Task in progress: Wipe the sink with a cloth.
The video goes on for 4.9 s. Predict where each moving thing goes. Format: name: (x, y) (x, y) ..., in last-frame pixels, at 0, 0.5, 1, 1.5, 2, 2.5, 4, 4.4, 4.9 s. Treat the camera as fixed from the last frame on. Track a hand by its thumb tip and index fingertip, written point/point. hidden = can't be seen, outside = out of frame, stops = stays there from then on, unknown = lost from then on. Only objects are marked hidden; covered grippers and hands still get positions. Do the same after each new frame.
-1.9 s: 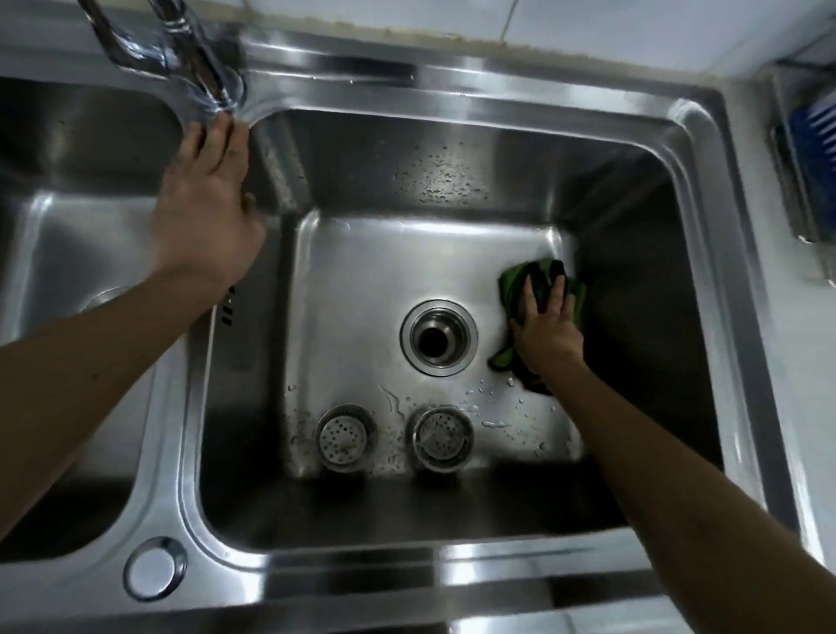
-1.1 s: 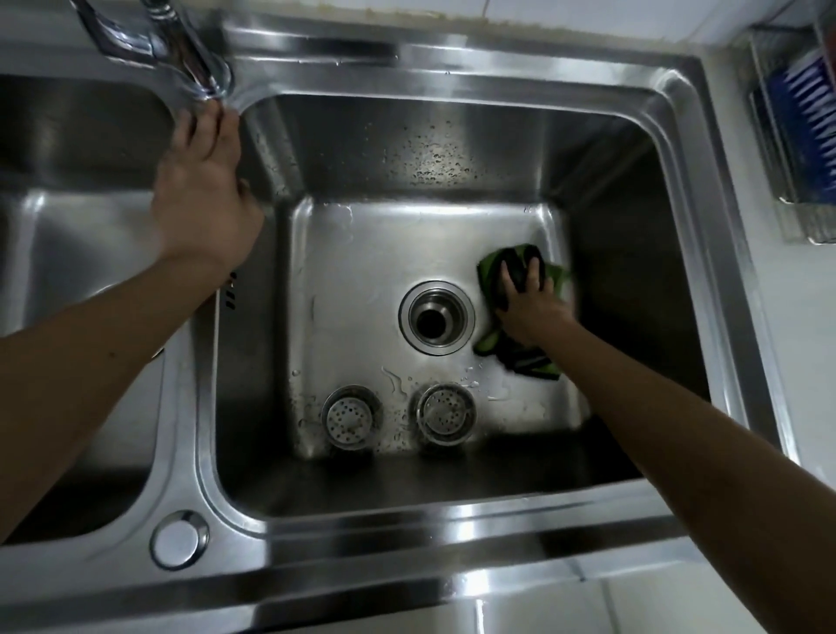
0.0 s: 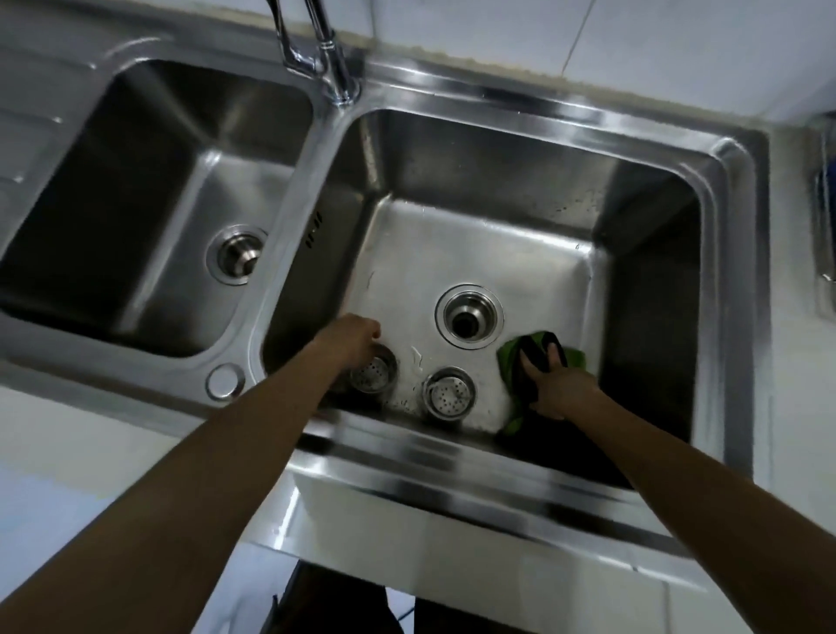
green and black cloth: (539, 383) (533, 384) (530, 376) (534, 373) (523, 386) (420, 371) (386, 280) (389, 328) (520, 392)
round metal sink strainer: (372, 369) (412, 290) (414, 261) (451, 224) stops
round metal sink strainer: (449, 393) (449, 393) (449, 393) (464, 325) (468, 261) stops
left hand: (374, 347)/(375, 333) (399, 276)/(393, 275) (422, 280)/(412, 256) (457, 313)/(455, 301) (451, 261)/(432, 250) (309, 271)/(269, 210) (298, 262)/(298, 207) stops
right hand: (538, 405)/(520, 349) (532, 407)/(514, 355) (526, 390)/(508, 337) (534, 388)/(506, 340) (527, 410)/(494, 366) (402, 396)/(375, 374) (369, 283)/(375, 239) (363, 344)/(349, 306) (500, 407)/(494, 365)

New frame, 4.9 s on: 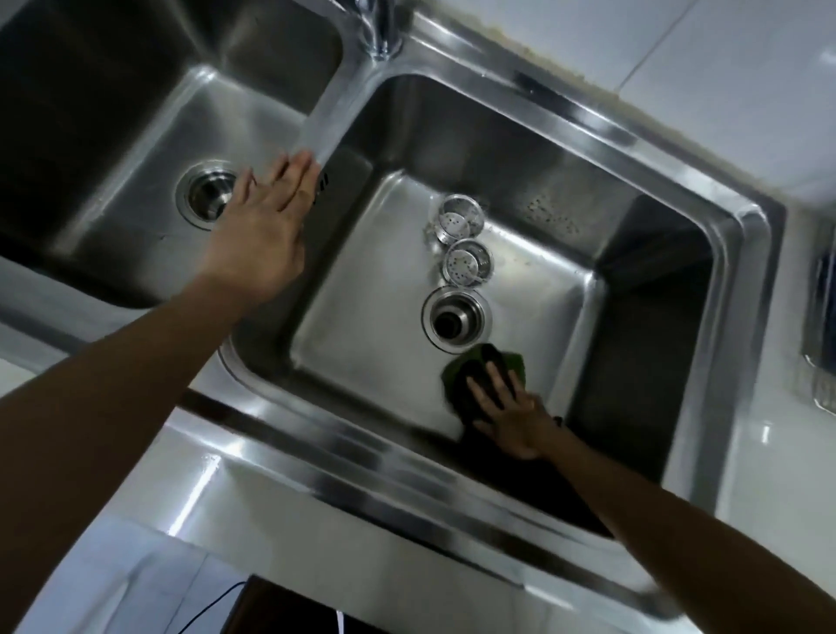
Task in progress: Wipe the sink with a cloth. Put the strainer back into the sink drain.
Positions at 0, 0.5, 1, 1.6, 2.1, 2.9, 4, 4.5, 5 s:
green and black cloth: (491, 404) (536, 296) (520, 407) (510, 444) (555, 393) (798, 400) (767, 541) (786, 539) (786, 539)
left hand: (296, 226)/(309, 162) (302, 219)/(306, 157) (302, 218)/(307, 153) (305, 214)/(303, 158) (574, 318)/(543, 389) outside (777, 530)/(820, 483) (474, 361)/(484, 316) (456, 293)/(452, 266)
right hand: (469, 416)/(470, 372) (525, 296)/(525, 256) (532, 423)/(501, 376) (491, 425)/(456, 421) (569, 426)/(613, 375) outside outside (628, 392)/(653, 329) (500, 301)/(518, 268)

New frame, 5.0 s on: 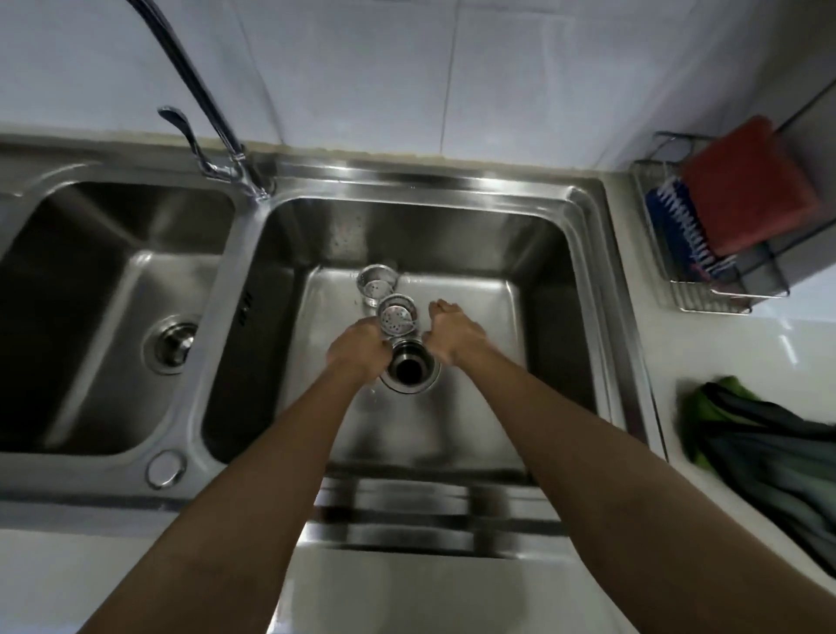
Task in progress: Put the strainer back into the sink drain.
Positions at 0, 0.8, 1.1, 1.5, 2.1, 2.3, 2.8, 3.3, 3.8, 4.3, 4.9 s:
round metal sink strainer: (378, 284) (378, 284) (378, 284) (378, 284) (378, 284) (378, 284) (378, 284) (378, 284) (379, 282) (390, 298) (411, 359)
round metal sink strainer: (397, 315) (396, 332) (366, 307) (154, 265) (157, 330) (165, 339) (177, 340) stops
left hand: (386, 340)/(378, 321) (384, 333)/(380, 332) (345, 311)/(348, 318) (101, 262)/(118, 280) (123, 315)/(148, 330) (127, 316)/(155, 337) (118, 296)/(113, 294) (314, 258)/(312, 232) (366, 281)/(351, 271) (366, 276)/(383, 290) (395, 332)/(410, 350)
right hand: (426, 332)/(433, 302) (410, 334)/(410, 337) (391, 305)/(385, 298) (178, 247)/(176, 259) (153, 319)/(158, 330) (166, 327)/(172, 337) (140, 268)/(150, 247) (381, 247)/(390, 234) (391, 288)/(398, 281) (421, 285)/(405, 284) (433, 349)/(424, 353)

